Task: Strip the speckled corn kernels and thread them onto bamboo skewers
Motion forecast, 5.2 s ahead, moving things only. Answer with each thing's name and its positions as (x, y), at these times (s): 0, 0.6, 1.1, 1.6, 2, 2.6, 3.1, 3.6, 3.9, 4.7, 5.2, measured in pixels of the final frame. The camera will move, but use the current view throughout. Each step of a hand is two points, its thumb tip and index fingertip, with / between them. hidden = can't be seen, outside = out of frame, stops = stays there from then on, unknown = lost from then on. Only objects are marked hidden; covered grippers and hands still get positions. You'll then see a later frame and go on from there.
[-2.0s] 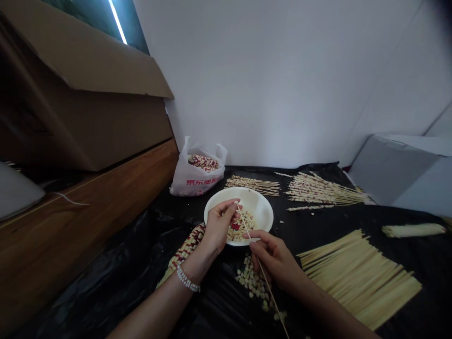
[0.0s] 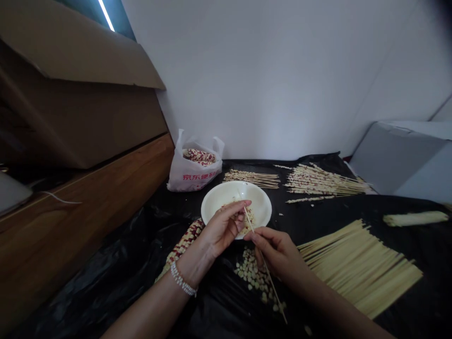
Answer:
bamboo skewer with corn kernels: (261, 254) (259, 227) (252, 247) (246, 253) (243, 260) (242, 260) (242, 260) (247, 254) (244, 251) (258, 246) (256, 228)
left hand: (245, 204)/(246, 201) (261, 218)/(263, 217) (232, 205)/(232, 192) (225, 196)/(227, 191) (221, 194)/(222, 189) (221, 194)/(222, 189) (221, 195)/(222, 190) (220, 194)/(223, 190) (218, 192)/(222, 189) (242, 204)/(246, 203) (240, 213)/(245, 199)
right hand: (249, 235)/(244, 246) (255, 230)/(251, 242) (245, 244)/(242, 257) (239, 257)/(239, 270) (235, 263)/(236, 275) (234, 263)/(236, 274) (235, 263)/(235, 273) (239, 255)/(239, 267) (239, 255)/(239, 266) (248, 238)/(246, 250) (252, 231)/(249, 242)

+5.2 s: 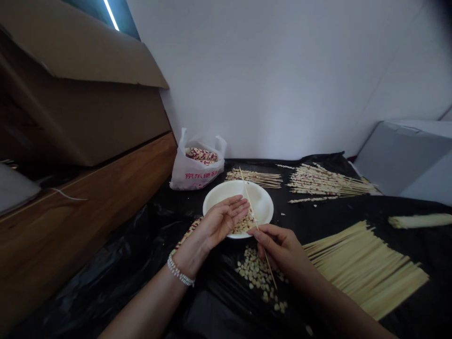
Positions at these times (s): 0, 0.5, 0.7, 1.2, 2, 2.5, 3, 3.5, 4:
bamboo skewer with corn kernels: (257, 227) (255, 241) (255, 240) (256, 242) (253, 242) (247, 248) (244, 256) (246, 256) (243, 253)
left hand: (241, 212)/(246, 198) (225, 193)/(232, 195) (229, 204)/(229, 194) (233, 205)/(234, 197) (229, 208)/(232, 195) (221, 195)/(223, 189) (221, 193)/(221, 188) (222, 193)/(221, 189) (214, 187)/(221, 186)
right hand: (253, 230)/(250, 240) (248, 235)/(248, 251) (248, 235)/(248, 250) (247, 237)/(247, 250) (245, 238)/(243, 249) (242, 250)/(241, 262) (238, 258)/(237, 271) stops

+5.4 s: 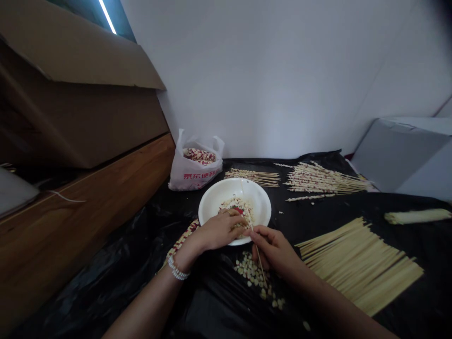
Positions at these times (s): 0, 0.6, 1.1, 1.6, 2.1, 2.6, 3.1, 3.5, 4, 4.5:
bamboo skewer with corn kernels: (255, 235) (256, 233) (253, 242) (246, 254) (248, 254) (245, 253) (243, 256) stops
handful of speckled corn kernels: hidden (228, 213) (218, 213) (215, 213) (215, 213) (214, 213) (213, 212) (213, 211) (213, 212) hidden
left hand: (249, 231)/(251, 229) (239, 209)/(239, 215) (223, 200)/(224, 200) (221, 196)/(222, 195) (221, 195)/(222, 194) (221, 198)/(221, 190) unknown
right hand: (248, 230)/(249, 243) (249, 228)/(250, 240) (246, 236)/(241, 245) (240, 253)/(237, 264) (240, 250)/(239, 263) (238, 252)/(237, 264) (236, 256)/(236, 268) stops

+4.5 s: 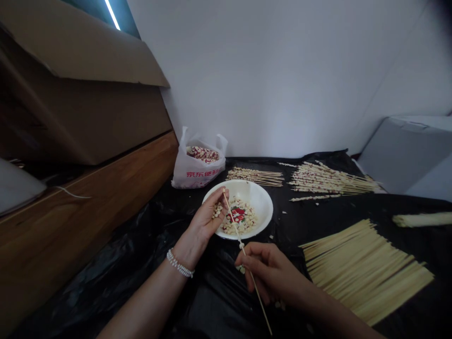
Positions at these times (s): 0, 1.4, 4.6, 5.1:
handful of speckled corn kernels: hidden (226, 215) (216, 212) (217, 212)
right hand: (237, 255)/(238, 266) (244, 244)/(241, 255) (239, 257)/(239, 269) (239, 256)/(239, 269)

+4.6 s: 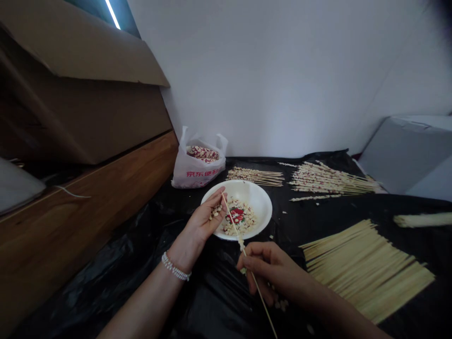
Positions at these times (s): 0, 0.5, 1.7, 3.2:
bamboo skewer with corn kernels: (246, 257) (247, 257) (246, 257) (260, 245)
handful of speckled corn kernels: (216, 212) (217, 212) (217, 210) (233, 224)
left hand: (223, 200)/(222, 188) (222, 195)/(221, 187) (222, 201)/(221, 188) (247, 214)/(247, 208)
right hand: (238, 257)/(239, 270) (238, 256)/(239, 269) (238, 256)/(238, 269) (250, 234)/(248, 245)

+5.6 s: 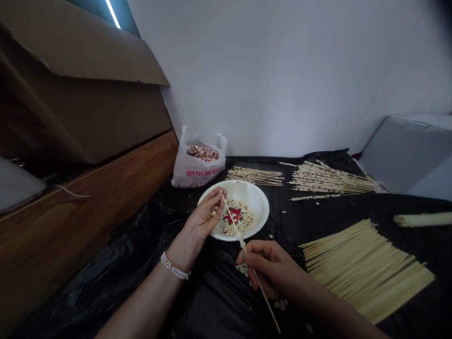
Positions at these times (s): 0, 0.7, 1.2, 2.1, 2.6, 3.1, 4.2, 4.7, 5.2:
bamboo skewer with corn kernels: (247, 255) (250, 253) (262, 248) (263, 248) (261, 247) (257, 250) (265, 250) (265, 249) (256, 252)
handful of speckled corn kernels: (214, 211) (212, 209) (212, 208) (211, 208) (213, 210) (213, 211) (234, 223) (222, 217) hidden
left hand: (222, 197)/(219, 185) (218, 196)/(214, 184) (219, 197)/(215, 184) (219, 198)/(216, 186) (218, 194)/(217, 186) (219, 196)/(218, 187) (247, 209)/(244, 201) (220, 216)/(221, 196) unknown
right hand: (240, 251)/(238, 264) (241, 251)/(240, 266) (251, 243)/(247, 259) (253, 244)/(248, 258) (250, 242)/(245, 257) (248, 243)/(244, 259) (252, 232)/(247, 242) (253, 232)/(248, 244) (246, 243)/(240, 256)

